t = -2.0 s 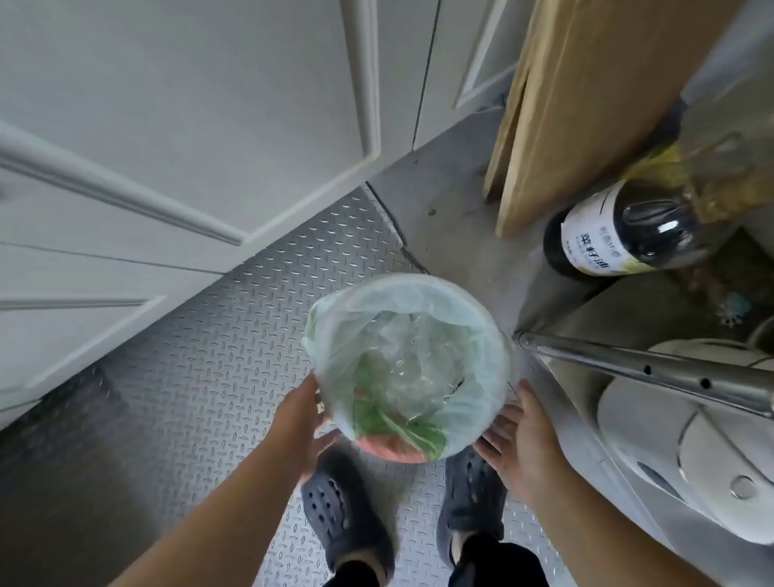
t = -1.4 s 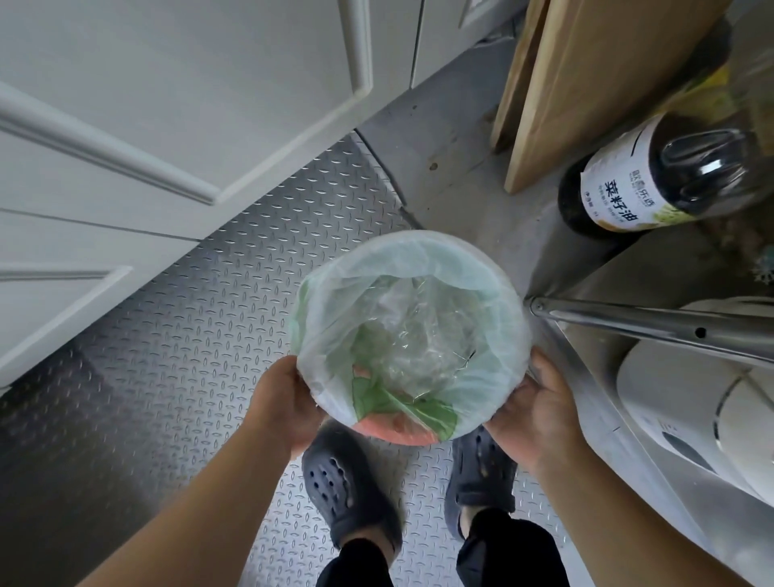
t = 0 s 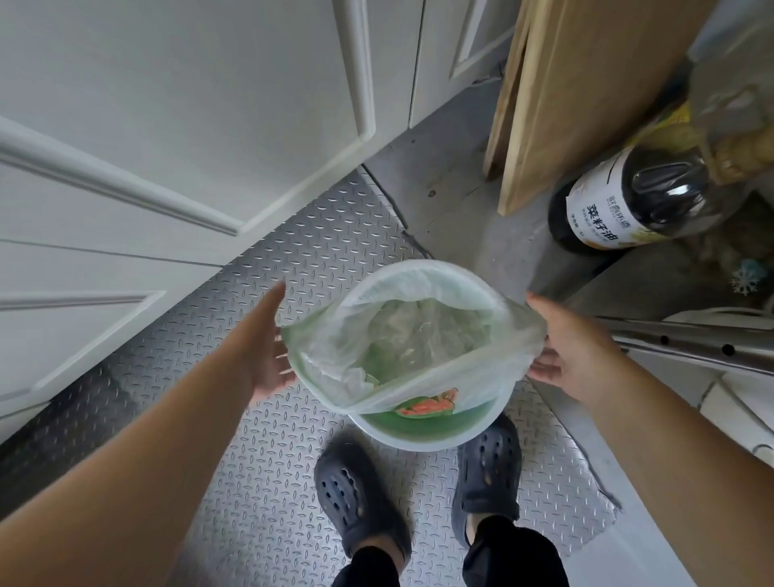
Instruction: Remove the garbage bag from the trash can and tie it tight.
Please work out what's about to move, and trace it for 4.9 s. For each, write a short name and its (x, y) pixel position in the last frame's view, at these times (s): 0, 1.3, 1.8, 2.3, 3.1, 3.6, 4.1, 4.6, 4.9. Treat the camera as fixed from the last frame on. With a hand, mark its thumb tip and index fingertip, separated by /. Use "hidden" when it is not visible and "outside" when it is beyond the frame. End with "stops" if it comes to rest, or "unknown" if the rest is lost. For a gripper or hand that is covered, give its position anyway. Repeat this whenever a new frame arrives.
white and green printed garbage bag: (414, 347) (427, 366) (420, 350) (413, 334) (418, 343) (420, 352) (420, 352) (423, 370) (436, 371)
left hand: (294, 287)/(302, 338) (254, 321)/(274, 315) unknown
right hand: (519, 294)/(522, 322) (599, 364)/(598, 342) unknown

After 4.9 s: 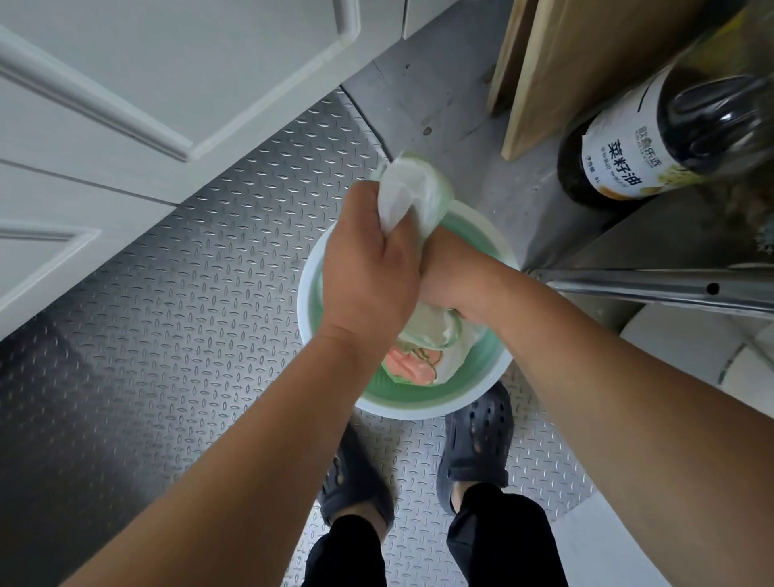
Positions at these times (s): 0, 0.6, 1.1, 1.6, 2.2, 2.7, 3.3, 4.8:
white and green printed garbage bag: (429, 324) (421, 334) (425, 342) (416, 315) (442, 313) (446, 327) (441, 331) (407, 313)
left hand: (398, 207)/(401, 218) (430, 198)/(432, 204) (440, 202)/(442, 209) (430, 174)/(445, 162) (444, 304)/(393, 248) (422, 308)/(440, 308) (422, 298)/(427, 281) (357, 239)/(377, 275)
right hand: (389, 256)/(382, 271) (405, 351)/(394, 347) (353, 333)/(349, 313) (385, 242)/(393, 290) (421, 256)/(398, 257) (437, 276)/(431, 279) (445, 256)/(431, 287) (453, 295)/(470, 303)

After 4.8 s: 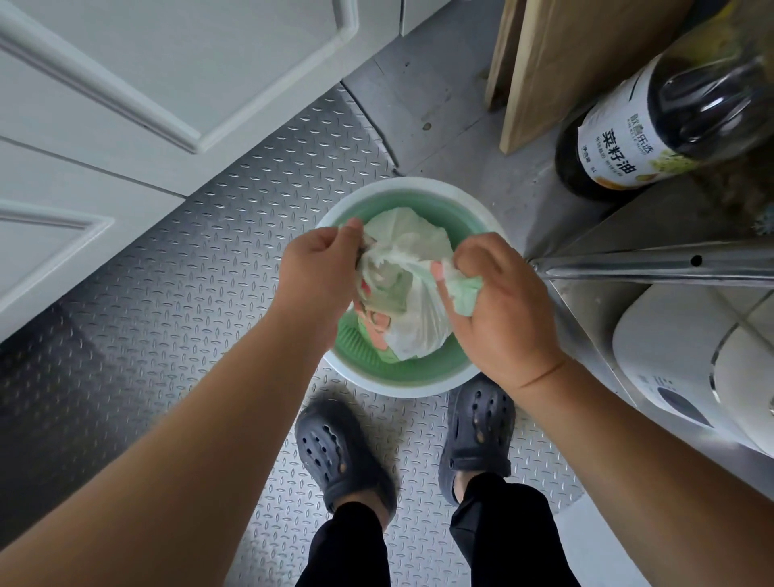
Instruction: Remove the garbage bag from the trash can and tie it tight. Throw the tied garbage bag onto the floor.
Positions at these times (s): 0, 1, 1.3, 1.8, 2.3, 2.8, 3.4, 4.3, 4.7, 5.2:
white and green printed garbage bag: (402, 290) (390, 281) (385, 291) (381, 305) hidden hidden hidden hidden hidden hidden
left hand: (354, 220)/(373, 253) (326, 195)/(340, 236) (345, 191)/(363, 227) (229, 454)/(232, 473) unknown
right hand: (445, 272)/(462, 280) (424, 264)/(438, 254) (356, 260)/(371, 265) (386, 307)/(390, 314) unknown

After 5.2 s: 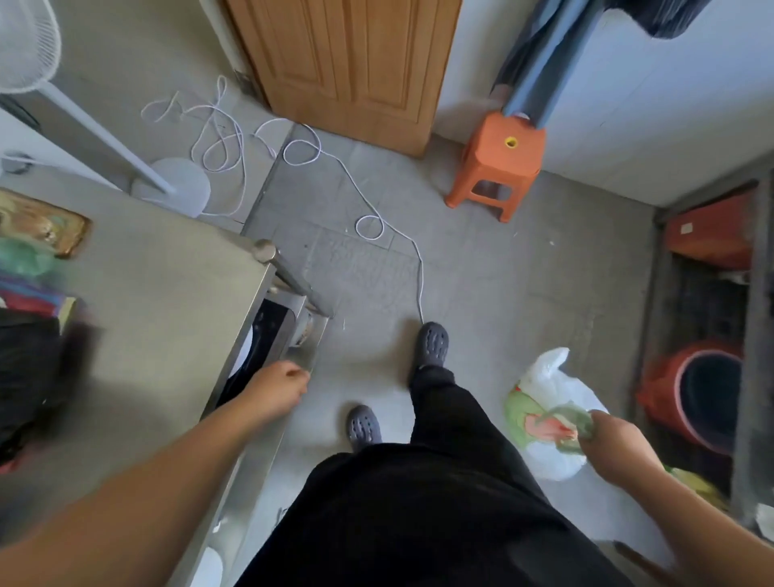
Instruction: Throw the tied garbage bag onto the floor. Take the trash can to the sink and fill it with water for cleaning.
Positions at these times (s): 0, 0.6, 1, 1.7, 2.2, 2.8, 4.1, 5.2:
white and green printed garbage bag: (550, 418) (573, 197) (446, 82) (245, 42) (217, 147) (232, 229) (198, 176) hidden
left hand: (306, 376)/(307, 388) (364, 246)/(369, 258) (339, 249)/(341, 253) (226, 170)/(240, 176) (295, 186)/(300, 189) (295, 219)/(297, 219) (310, 139)/(314, 139) (541, 268)/(539, 259)
right hand: (590, 436)/(586, 434) (580, 203)/(590, 213) (466, 89)/(475, 94) (279, 46)/(286, 51) (238, 142)/(237, 135) (234, 224)/(235, 222) (250, 126)/(245, 109) (373, 283)/(366, 274)

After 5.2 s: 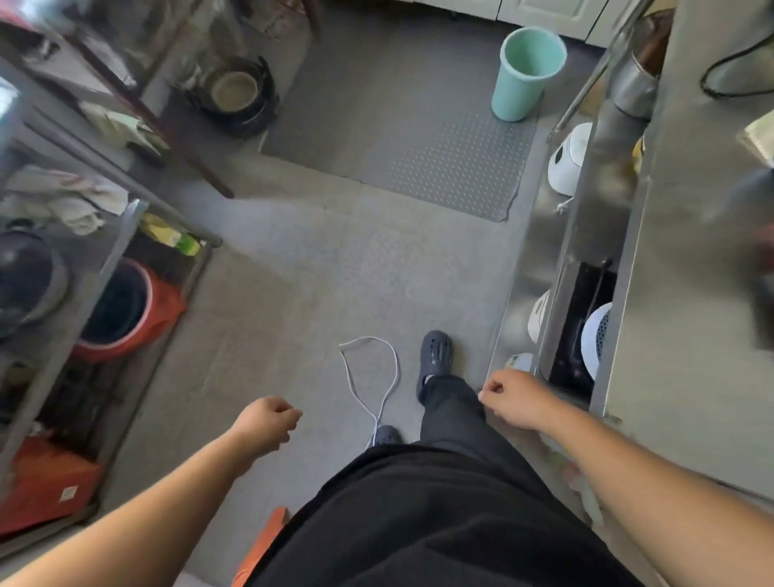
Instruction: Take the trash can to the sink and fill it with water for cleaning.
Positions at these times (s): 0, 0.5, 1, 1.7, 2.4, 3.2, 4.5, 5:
green trash can with white rim: (527, 70) (527, 70) (527, 70) (527, 70) (527, 70) (527, 70) outside outside
left hand: (292, 413)/(292, 424) (359, 235)/(361, 246) (324, 170)/(320, 178) outside outside (507, 56)/(492, 69) outside outside
right hand: (481, 393)/(488, 405) (536, 258)/(542, 260) (504, 126)/(504, 136) (533, 96)/(539, 90) outside (526, 86)/(528, 86) outside outside

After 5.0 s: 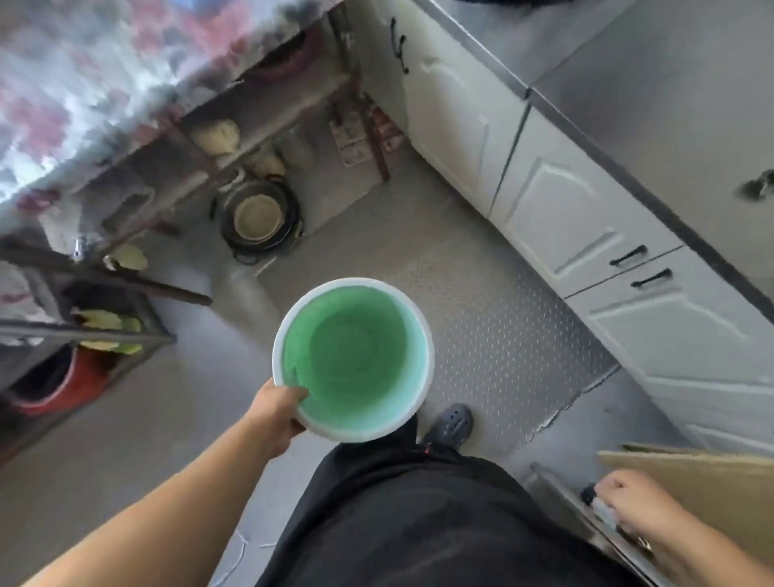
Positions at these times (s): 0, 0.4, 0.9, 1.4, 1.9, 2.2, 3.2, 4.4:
green trash can with white rim: (353, 359) (235, 426) (86, 523) (16, 555) outside outside outside outside
left hand: (303, 396)/(304, 381) (206, 492)/(206, 471) outside/(68, 581) outside outside outside outside outside
right hand: (608, 500)/(620, 508) (444, 378)/(449, 390) (202, 397)/(211, 401) (152, 321)/(155, 320) outside outside outside outside

